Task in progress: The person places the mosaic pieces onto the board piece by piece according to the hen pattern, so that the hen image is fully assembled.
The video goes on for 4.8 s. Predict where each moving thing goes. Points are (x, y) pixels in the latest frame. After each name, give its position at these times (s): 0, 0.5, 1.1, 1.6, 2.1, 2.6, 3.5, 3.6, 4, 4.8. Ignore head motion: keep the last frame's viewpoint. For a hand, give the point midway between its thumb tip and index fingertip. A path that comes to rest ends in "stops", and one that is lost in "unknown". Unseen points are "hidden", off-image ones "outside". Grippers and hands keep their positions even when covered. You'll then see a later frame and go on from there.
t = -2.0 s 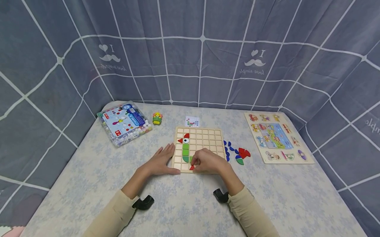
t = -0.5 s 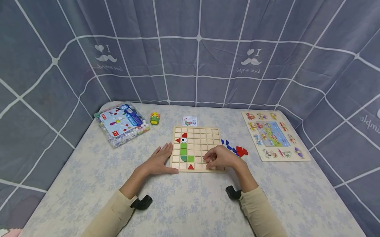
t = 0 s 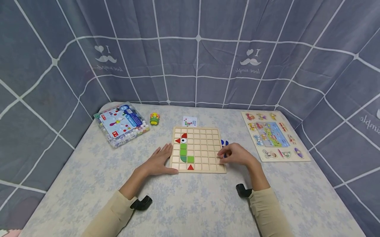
green quarter-circle mosaic piece: (238, 160) (238, 160) (234, 159) (233, 159) (232, 158) (233, 158) (232, 158) (231, 158) (225, 156) (205, 156)
right hand: (217, 160) (232, 158) (233, 160) (231, 161) (230, 160) (231, 159) (230, 159) (229, 159) (222, 158) (202, 159)

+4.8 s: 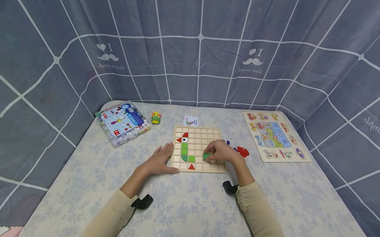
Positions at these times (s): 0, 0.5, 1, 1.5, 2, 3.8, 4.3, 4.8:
green quarter-circle mosaic piece: (206, 156) (200, 158) stops
red quarter-circle mosaic piece: (243, 155) (243, 155) (243, 155) (243, 155) (243, 155) (239, 154) (237, 156) (234, 156)
right hand: (203, 158) (197, 160) (196, 161) (195, 160) (198, 159) (236, 156) stops

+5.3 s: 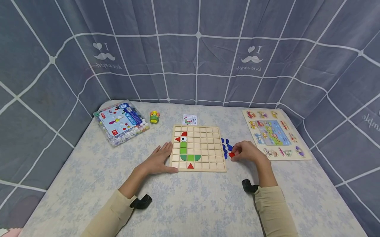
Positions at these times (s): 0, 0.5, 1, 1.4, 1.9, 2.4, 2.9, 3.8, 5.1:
red quarter-circle mosaic piece: (232, 155) (232, 155) (233, 155) (233, 155) (231, 154) (225, 153) (211, 153) (193, 151) (191, 150)
right hand: (230, 157) (230, 157) (231, 157) (231, 157) (230, 156) (223, 156) (210, 155) (192, 153) (189, 152)

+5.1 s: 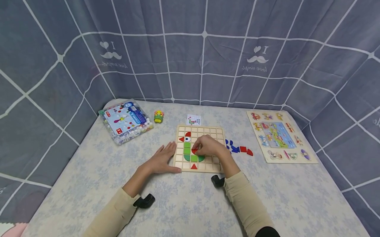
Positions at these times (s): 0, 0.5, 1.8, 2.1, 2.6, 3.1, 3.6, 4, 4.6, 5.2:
red square mosaic piece: (243, 149) (243, 149) hidden hidden (243, 150) (243, 149) (243, 149) (242, 149) (237, 148) (223, 149)
right hand: (192, 153) (195, 152) (221, 152) (228, 151) (239, 150) (241, 151) (241, 151) (240, 151) (235, 150) (221, 150)

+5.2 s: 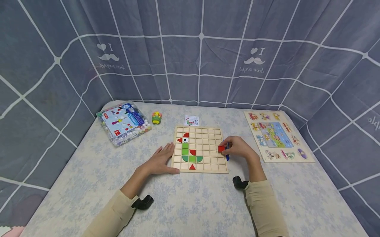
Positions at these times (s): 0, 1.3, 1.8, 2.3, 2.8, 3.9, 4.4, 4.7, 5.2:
red square mosaic piece: (221, 149) (199, 152) stops
right hand: (219, 150) (198, 154) (198, 154) (198, 154) (204, 153) (227, 153) (241, 153) (244, 154) (244, 155)

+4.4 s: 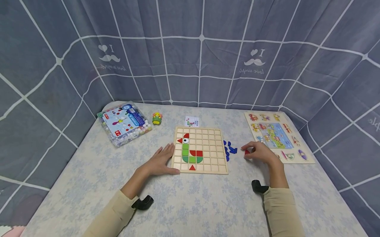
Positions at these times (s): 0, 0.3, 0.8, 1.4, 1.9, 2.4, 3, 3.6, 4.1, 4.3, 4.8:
red quarter-circle mosaic piece: (246, 153) (248, 153) (248, 154) (246, 153) (235, 153) (212, 153) (206, 152) stops
right hand: (241, 154) (244, 154) (245, 155) (244, 156) (232, 155) (210, 154) (204, 154) (204, 155) (204, 155) (207, 153) (220, 147)

